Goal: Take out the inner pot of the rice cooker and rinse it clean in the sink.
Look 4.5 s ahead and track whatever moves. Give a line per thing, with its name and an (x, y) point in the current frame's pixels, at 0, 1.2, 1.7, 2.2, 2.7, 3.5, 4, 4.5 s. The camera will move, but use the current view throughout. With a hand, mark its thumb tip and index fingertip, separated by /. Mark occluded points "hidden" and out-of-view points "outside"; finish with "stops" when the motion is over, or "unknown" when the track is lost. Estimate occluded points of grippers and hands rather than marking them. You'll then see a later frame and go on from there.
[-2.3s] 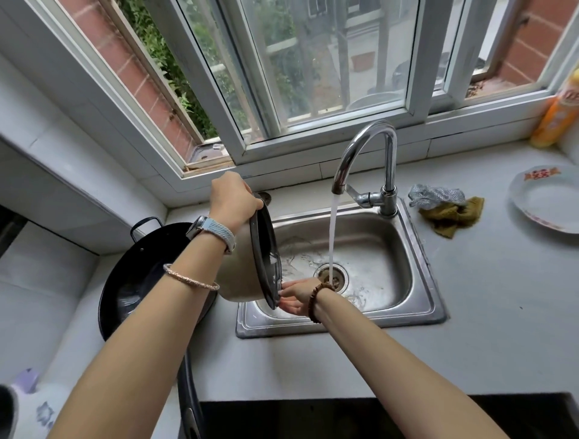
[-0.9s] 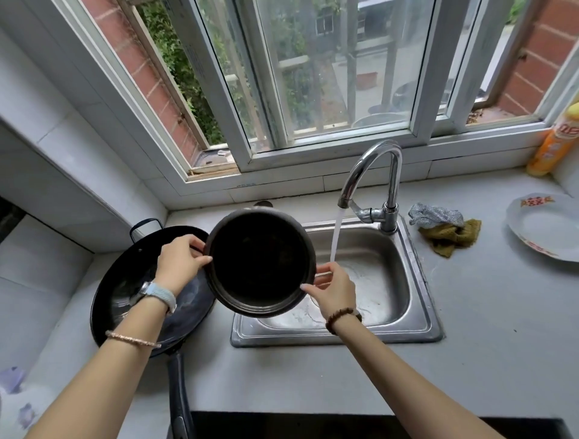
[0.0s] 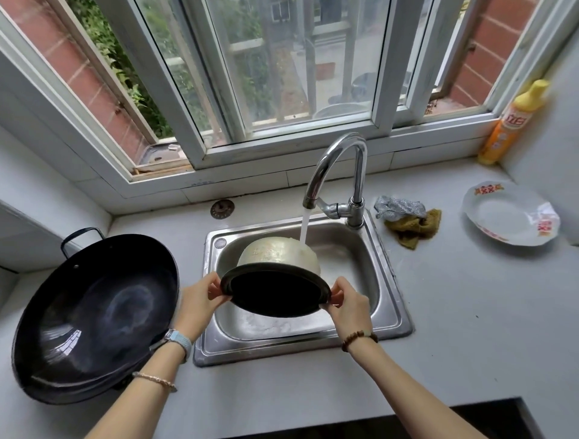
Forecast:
rice cooker inner pot: (276, 276) (299, 271) (283, 268) (284, 278) (242, 257) (260, 278) (286, 284) (311, 283)
left hand: (231, 298)/(220, 296) (252, 285)/(244, 282) (253, 298)/(248, 293) (250, 297)/(246, 296) (203, 286)/(209, 281) (216, 270)/(220, 271) (241, 266)/(248, 266) (265, 257)/(272, 258)
right hand: (320, 303)/(334, 300) (340, 301)/(352, 299) (323, 288)/(324, 278) (318, 294)/(322, 284) (278, 285)/(278, 275) (298, 324)/(304, 318) (325, 332)/(330, 332) (349, 336)/(355, 338)

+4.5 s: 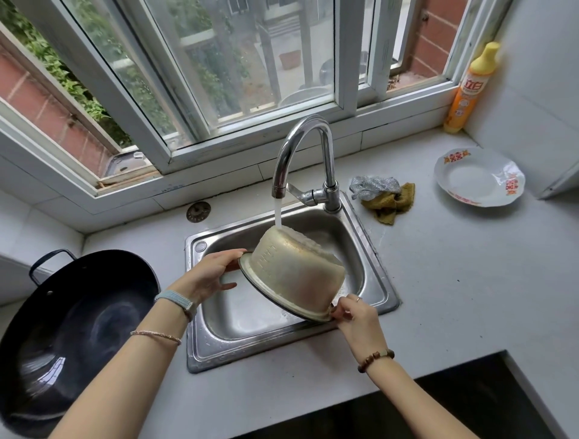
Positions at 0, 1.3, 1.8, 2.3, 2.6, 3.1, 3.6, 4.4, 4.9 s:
rice cooker inner pot: (293, 272) (262, 278) (244, 265) (239, 261) (242, 259) (258, 253) (260, 252) (192, 245) (157, 228)
left hand: (243, 253)/(251, 252) (208, 278)/(212, 290) (204, 297)/(205, 302) (207, 298)/(212, 301) (211, 297)/(216, 302) (225, 288)/(229, 295) (224, 287)/(229, 291) (138, 273)/(144, 271) (116, 289)/(113, 283)
right hand: (337, 318)/(342, 320) (310, 310)/(317, 307) (296, 277)/(289, 268) (285, 267)/(281, 261) (289, 261)/(281, 253) (306, 254)/(300, 243) (310, 261)/(306, 254) (259, 258)/(256, 258) (238, 241)/(236, 235)

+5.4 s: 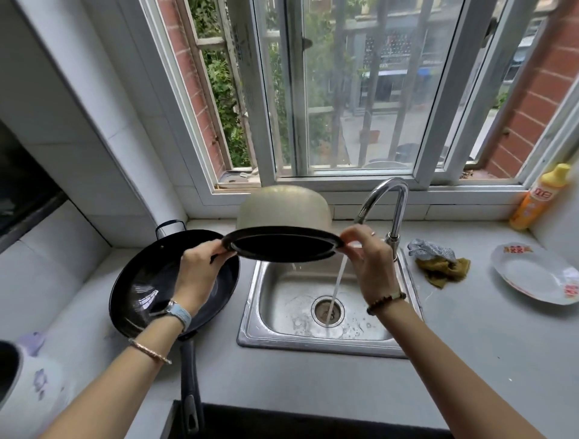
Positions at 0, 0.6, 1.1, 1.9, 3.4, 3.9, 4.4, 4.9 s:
rice cooker inner pot: (283, 224) (277, 217) (291, 233) (294, 219) (294, 209) (294, 234) (294, 229) (283, 254)
left hand: (233, 250)/(228, 249) (223, 252)/(219, 248) (241, 263)/(233, 265) (235, 253)/(232, 250) (232, 244)/(231, 242) (238, 262)/(233, 262) (238, 257)/(232, 255) (219, 242)/(219, 242)
right hand: (339, 245)/(343, 238) (337, 237)/(341, 231) (349, 255)/(353, 248) (357, 241)/(359, 236) (356, 231)/(363, 224) (352, 255)/(357, 247) (350, 248)/(355, 240) (335, 233)/(331, 224)

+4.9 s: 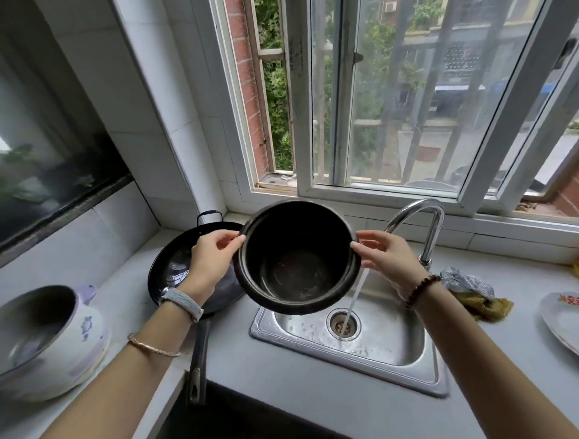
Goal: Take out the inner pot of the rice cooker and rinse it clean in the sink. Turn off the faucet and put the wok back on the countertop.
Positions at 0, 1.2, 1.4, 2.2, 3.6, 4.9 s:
rice cooker inner pot: (297, 257) (12, 310) outside outside (17, 328) (17, 328)
left hand: (242, 237)/(242, 236) outside outside outside outside (309, 250)/(311, 234)
right hand: (351, 245)/(350, 236) (78, 260)/(85, 251) (43, 262)/(57, 250) (54, 279)/(64, 269) (59, 274)/(67, 251) (377, 271)/(388, 254)

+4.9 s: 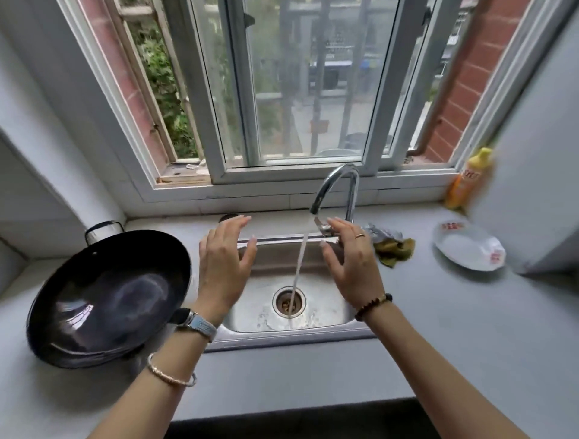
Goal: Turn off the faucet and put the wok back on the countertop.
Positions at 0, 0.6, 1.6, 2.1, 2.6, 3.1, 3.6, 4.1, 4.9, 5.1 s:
black wok: (109, 298) (109, 298) (109, 298) (109, 298) (109, 298) (109, 298) (109, 298) (118, 289) (116, 292) (120, 294)
left hand: (252, 238)/(249, 220) (283, 234)/(282, 221) (262, 228)/(266, 215) (260, 225)/(263, 212) (261, 230)/(264, 219) (216, 268)/(219, 259) (121, 346)/(130, 337) (129, 370)/(134, 371) (153, 354)/(148, 372) (151, 362)/(148, 378)
right hand: (325, 242)/(329, 223) (332, 239)/(330, 222) (320, 227)/(311, 214) (327, 226)/(321, 210) (328, 237)/(334, 216) (284, 264)/(287, 256) (180, 335)/(187, 330) (128, 397)/(147, 389) (122, 402)/(128, 406) (122, 409)/(128, 415)

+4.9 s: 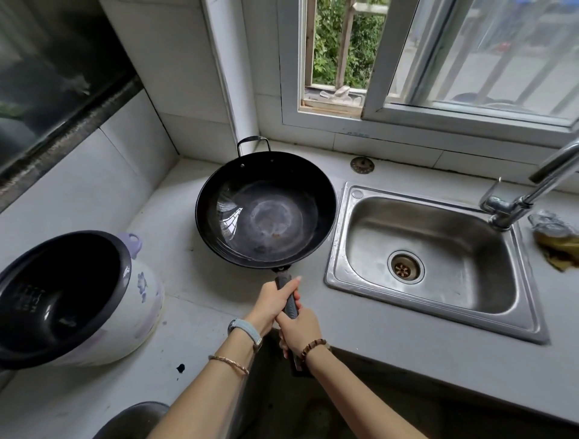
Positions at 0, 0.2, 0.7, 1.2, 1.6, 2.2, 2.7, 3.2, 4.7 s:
black wok: (266, 210) (270, 213) (305, 208) (362, 279) (441, 357) outside hidden hidden hidden
left hand: (301, 280)/(297, 294) (300, 286)/(298, 300) (339, 311)/(336, 327) outside outside outside unknown
right hand: (275, 312)/(277, 316) (276, 318)/(277, 324) (308, 345)/(309, 354) outside outside outside outside unknown

